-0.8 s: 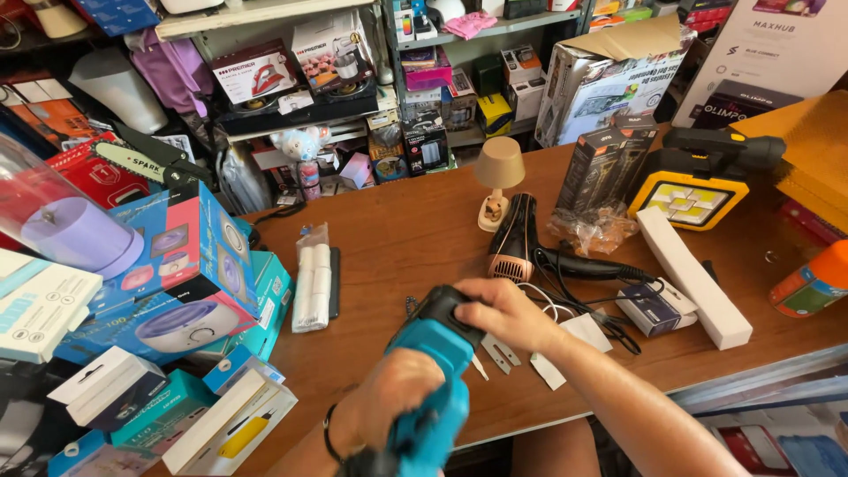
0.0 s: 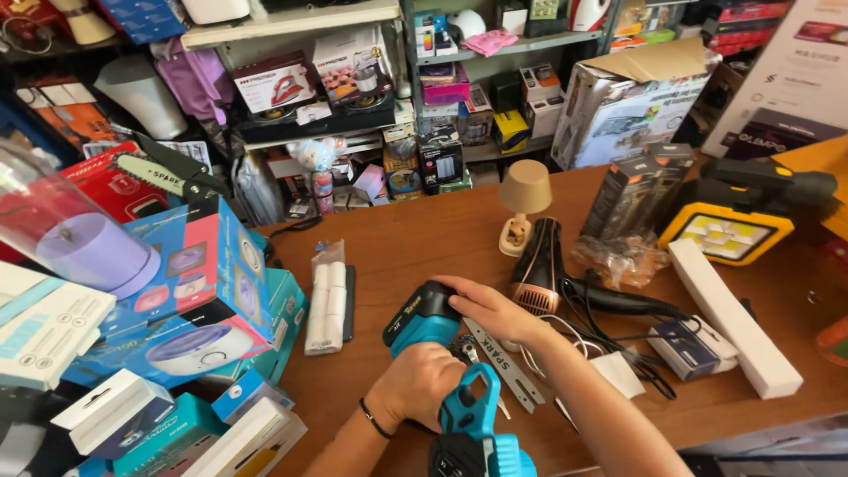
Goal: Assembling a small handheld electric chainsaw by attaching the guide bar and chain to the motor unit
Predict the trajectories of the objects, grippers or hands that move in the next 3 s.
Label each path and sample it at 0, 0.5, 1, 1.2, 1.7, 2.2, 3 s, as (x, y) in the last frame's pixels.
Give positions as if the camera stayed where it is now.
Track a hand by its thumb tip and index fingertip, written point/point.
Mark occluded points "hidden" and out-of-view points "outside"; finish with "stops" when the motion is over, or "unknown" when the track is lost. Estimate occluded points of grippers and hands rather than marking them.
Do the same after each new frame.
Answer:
teal mini chainsaw with black battery: (457, 391) (453, 396) (360, 352) (350, 337) (384, 350) (398, 355) (380, 360)
left hand: (475, 407)/(450, 387) (468, 394)/(446, 384) (416, 369)/(422, 350) (380, 353)/(401, 346) (375, 352)/(409, 360) (382, 356)/(414, 368) (380, 380)/(412, 384)
right hand: (451, 298)/(434, 278) (451, 297)/(440, 283) (501, 295)/(460, 265) (501, 317)/(473, 293) (533, 367)/(505, 353) (597, 360)/(519, 367) (566, 345)/(509, 367)

